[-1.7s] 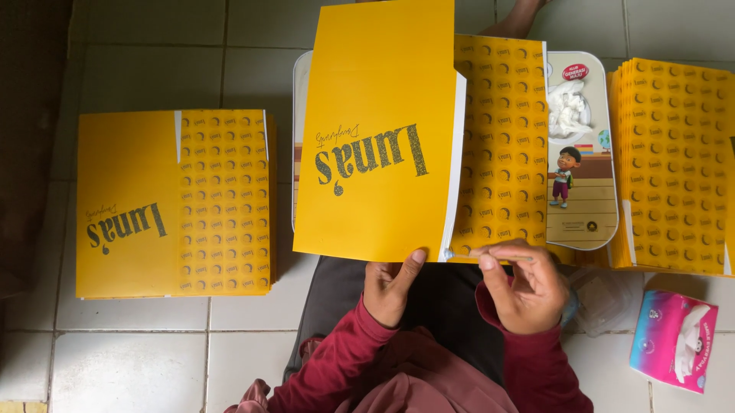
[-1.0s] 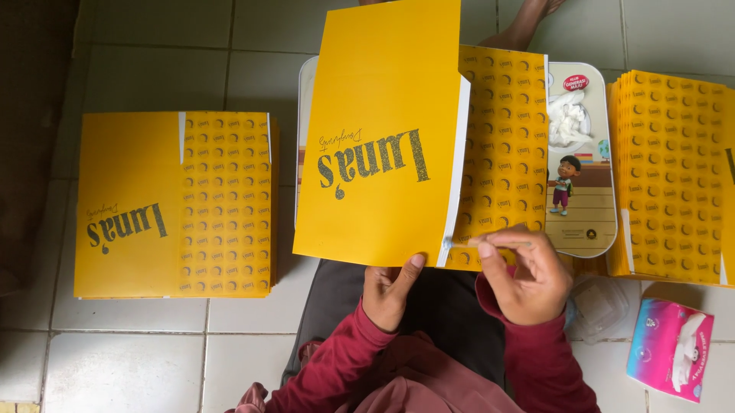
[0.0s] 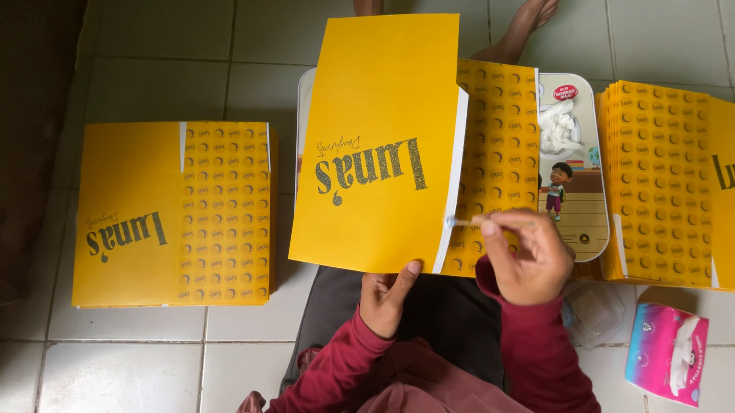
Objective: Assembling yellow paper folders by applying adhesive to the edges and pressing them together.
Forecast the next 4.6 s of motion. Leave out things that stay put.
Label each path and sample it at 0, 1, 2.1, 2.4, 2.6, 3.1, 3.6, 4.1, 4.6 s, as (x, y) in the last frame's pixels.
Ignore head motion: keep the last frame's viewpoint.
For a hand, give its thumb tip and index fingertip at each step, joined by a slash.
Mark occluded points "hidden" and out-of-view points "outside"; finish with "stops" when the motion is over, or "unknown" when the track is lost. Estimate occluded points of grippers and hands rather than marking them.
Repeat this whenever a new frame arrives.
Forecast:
thin wooden glue applicator stick: (465, 223) (478, 129) (471, 166) (473, 116) (467, 143) (468, 119) (470, 165) (467, 207) (465, 239)
left hand: (415, 269)/(419, 261) (414, 269)/(417, 278) (410, 268)/(414, 270) (410, 270)/(415, 270) (409, 270)/(413, 265) (409, 271)/(413, 265) (408, 268)/(412, 263) (409, 269)/(413, 265) (409, 273)/(408, 250)
right hand: (487, 225)/(498, 217) (491, 134)/(500, 130) (484, 167)/(491, 160) (490, 119)/(492, 111) (481, 143)/(485, 136) (482, 119)/(487, 113) (484, 169)/(489, 163) (482, 216)/(486, 209) (483, 247)/(474, 248)

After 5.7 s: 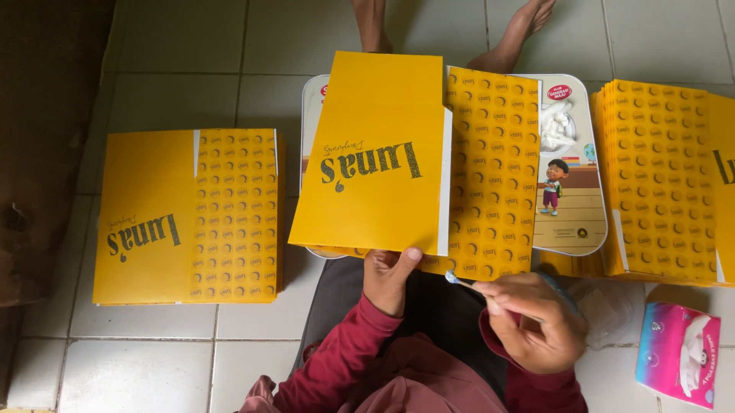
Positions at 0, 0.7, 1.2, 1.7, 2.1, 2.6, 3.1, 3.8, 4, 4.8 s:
yellow Luna's printed paper folder: (418, 164) (418, 158) (420, 159) (425, 162) (436, 162) (441, 160) (438, 156) (414, 157) (416, 154) (410, 156)
thin wooden glue applicator stick: (466, 283) (460, 263) (464, 259) (473, 259) (531, 291) (627, 337) hidden hidden hidden hidden
left hand: (417, 253)/(415, 238) (417, 245)/(419, 239) (418, 243)/(421, 241) (417, 243)/(422, 241) (422, 247)/(423, 230) (410, 245)/(410, 215) (407, 232)/(399, 220) (414, 239)/(407, 222) (411, 237)/(414, 222) (407, 228)/(401, 217)
right hand: (483, 298)/(502, 295) (472, 275)/(489, 273) (481, 270)/(503, 268) (491, 271)/(515, 268) (565, 313)/(588, 313) (641, 338)/(647, 338) (593, 305)/(601, 302) (556, 129)/(570, 109) (567, 124)/(574, 119) (573, 126)/(566, 120)

